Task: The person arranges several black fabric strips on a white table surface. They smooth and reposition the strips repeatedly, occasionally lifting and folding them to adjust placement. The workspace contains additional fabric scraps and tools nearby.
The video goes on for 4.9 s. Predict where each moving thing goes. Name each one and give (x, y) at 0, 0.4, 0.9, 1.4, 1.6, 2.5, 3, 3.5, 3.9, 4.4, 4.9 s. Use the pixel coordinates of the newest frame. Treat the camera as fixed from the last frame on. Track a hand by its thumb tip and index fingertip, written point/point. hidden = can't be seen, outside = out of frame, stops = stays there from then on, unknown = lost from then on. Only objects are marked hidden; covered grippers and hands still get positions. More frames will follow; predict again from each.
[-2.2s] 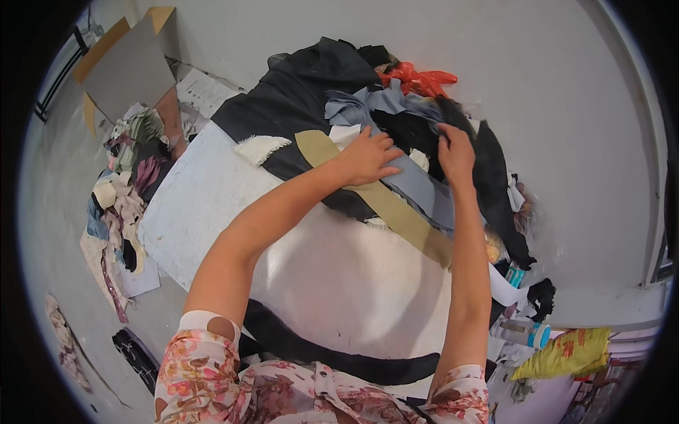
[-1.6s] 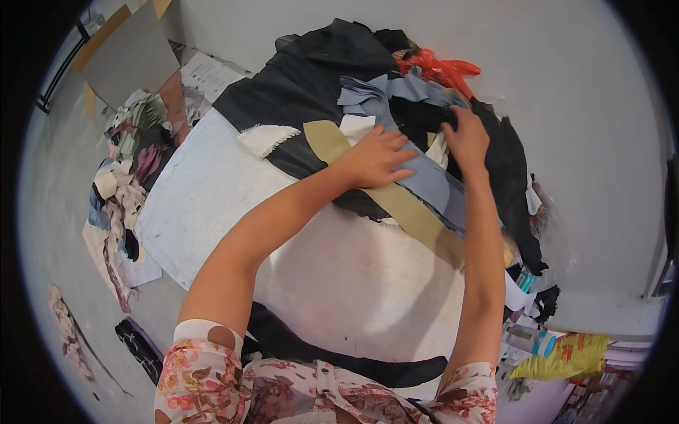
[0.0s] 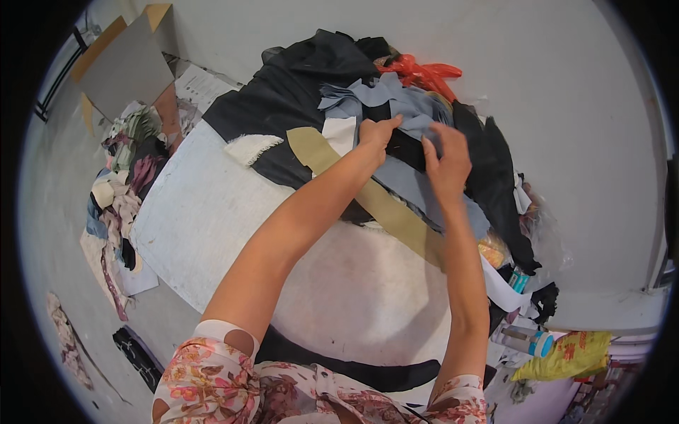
stack of black fabric strips: (405, 147) (409, 148) (410, 148) (407, 148) (406, 149) (424, 114) (455, 86) (466, 91) (477, 84) (507, 77) (466, 166)
bundle of blue-gray fabric pieces: (416, 108) (419, 107) (422, 110) (415, 108) (414, 107) hidden hidden hidden hidden (429, 112) (429, 112)
left hand: (400, 117)/(391, 122) (400, 112)/(394, 119) (403, 128)/(396, 124) (403, 127)/(396, 123) (408, 127)/(398, 125) (420, 90)/(425, 90) (454, 67)/(454, 65) (468, 73)/(468, 71) (480, 62)/(481, 58) (486, 18)/(491, 23) (398, 104)/(412, 93)
right hand: (416, 148)/(427, 125) (425, 128)/(431, 126) (431, 125)/(435, 128) (418, 127)/(430, 110) (416, 126)/(426, 111) (437, 122)/(460, 101) (449, 136)/(463, 122) (469, 136)/(480, 126) (468, 137)/(477, 132) (543, 142)/(558, 129) (511, 227)/(523, 201)

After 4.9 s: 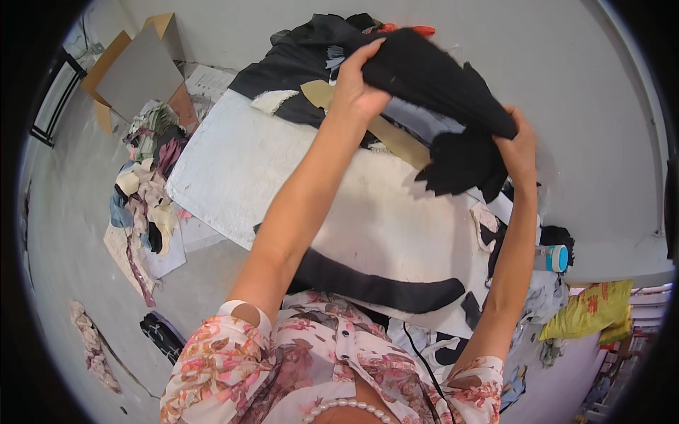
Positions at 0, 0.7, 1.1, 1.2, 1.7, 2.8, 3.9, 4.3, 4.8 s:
stack of black fabric strips: (440, 85) (365, 175) (361, 174) (366, 177) (372, 183) (374, 175) (373, 169) stops
left hand: (377, 43)/(386, 37) (306, 132)/(311, 126) (272, 133)/(263, 110) (296, 142)/(296, 120) (329, 191)/(342, 172) (317, 179)/(325, 167) (282, 157)/(286, 154) (299, 148)/(311, 154) (310, 134)/(320, 135)
right hand: (493, 132)/(496, 109) (438, 217)/(433, 188) (444, 222)/(440, 190) (440, 226)/(442, 192) (437, 225)/(439, 198) (441, 216)/(440, 196) (328, 129)/(334, 129) (340, 126)/(339, 125) (389, 183)/(389, 167)

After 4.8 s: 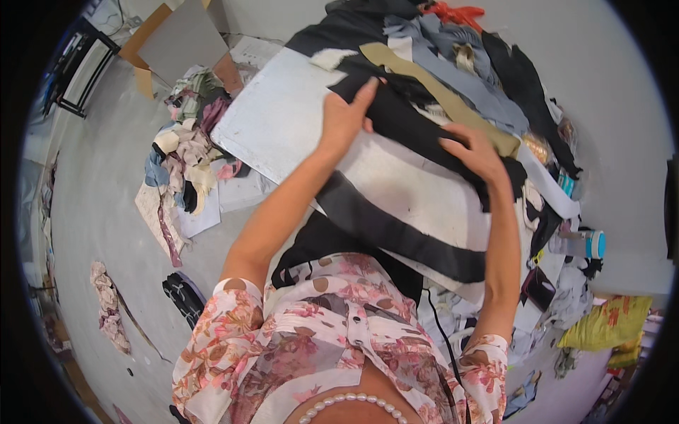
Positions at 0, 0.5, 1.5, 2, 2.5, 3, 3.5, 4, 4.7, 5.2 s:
stack of black fabric strips: (422, 125) (422, 125) (422, 125) (422, 125) (420, 137) (419, 135) (422, 139) (434, 138) stops
curved black fabric strip: (412, 131) (406, 191) (402, 195) (412, 207) (417, 209) (417, 209) (417, 209) (404, 203) (403, 198) (404, 194)
left hand: (374, 82)/(382, 87) (335, 126)/(332, 126) (350, 207)/(356, 186) (356, 200)/(361, 185) (465, 172)/(481, 158) (471, 166)/(480, 155) (468, 189)/(483, 172) (393, 147)/(408, 135) (344, 195)/(349, 171) (308, 172)/(312, 157)
right hand: (445, 143)/(444, 130) (478, 223)/(482, 211) (476, 243)/(480, 232) (496, 211)/(503, 209) (491, 193)/(505, 173) (504, 177)/(507, 162) (517, 198)/(520, 184) (494, 220)/(503, 208) (497, 223)/(504, 213) (383, 218)/(389, 210)

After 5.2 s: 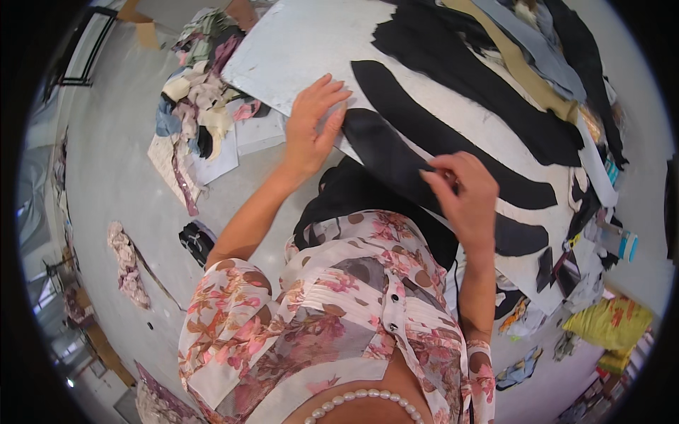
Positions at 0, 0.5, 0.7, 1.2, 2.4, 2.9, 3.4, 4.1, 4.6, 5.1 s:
sheer dark interfacing strip: hidden (415, 175) (418, 165) (469, 208) (497, 231) (537, 259) (546, 253) (596, 288) (586, 222) (600, 182)
left hand: (341, 112)/(347, 95) (377, 139)/(375, 108) (372, 137)/(371, 105) (364, 133)/(364, 101) (424, 214)/(443, 205) (422, 211)/(440, 201) (427, 227)/(444, 208) (503, 244)/(532, 216) (585, 193)/(587, 184) (576, 193)/(606, 170)
right hand: (430, 174)/(438, 166) (406, 150)/(408, 147) (430, 147)/(427, 146) (524, 185)/(507, 162) (538, 268)/(536, 258) (610, 301)/(616, 295) (532, 238)/(548, 237) (627, 274)/(630, 275) (612, 187)/(612, 179) (561, 195)/(594, 176)

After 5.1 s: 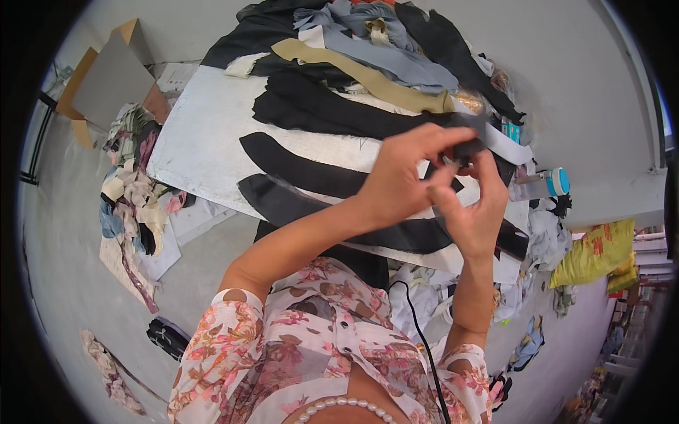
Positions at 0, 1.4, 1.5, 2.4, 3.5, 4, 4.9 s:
sheer dark interfacing strip: (467, 143) (373, 208) (371, 208) (351, 190) (344, 184) (351, 189) (341, 183)
left hand: (449, 166)/(468, 130) (302, 214)/(297, 206) (297, 210)/(292, 202) (257, 146)/(246, 148) (315, 207)/(313, 170) (329, 227)/(337, 186) (382, 240)/(387, 199)
right hand: (430, 175)/(460, 142) (383, 214)/(385, 212) (380, 212)/(383, 210) (352, 187)/(353, 166) (351, 188)/(353, 159) (386, 194)/(388, 164) (423, 195)/(426, 169)

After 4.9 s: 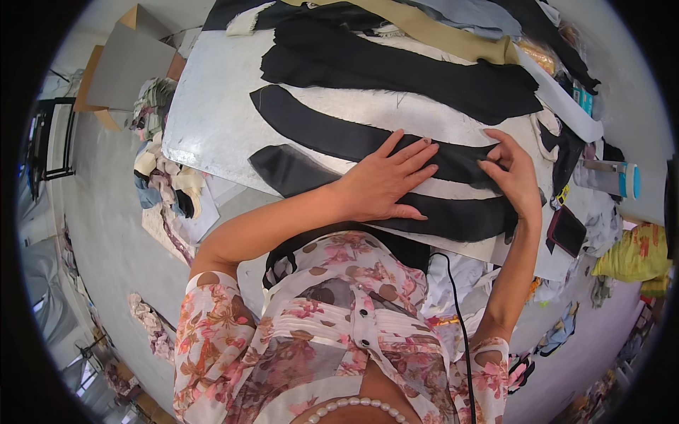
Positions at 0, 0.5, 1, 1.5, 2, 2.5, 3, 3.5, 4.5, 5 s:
curved black fabric strip: hidden hidden hidden hidden hidden hidden (369, 41) (411, 47) (384, 155) (381, 152)
left hand: (423, 217)/(433, 166) (445, 221)/(458, 174) (445, 221)/(457, 174) (463, 199)/(472, 163) (332, 80)/(327, 56) (331, 75)/(326, 57) (333, 55)/(322, 43) outside (284, 102)/(282, 109) (287, 97)/(274, 90)
right hand: (477, 164)/(483, 132) (501, 165)/(512, 135) (521, 152)/(521, 142) (516, 119)/(516, 116) (324, 37)/(332, 28) (325, 34)/(333, 29) (346, 8)/(345, 7) (427, 50)/(416, 35) (431, 177)/(445, 167) (427, 163)/(441, 152)

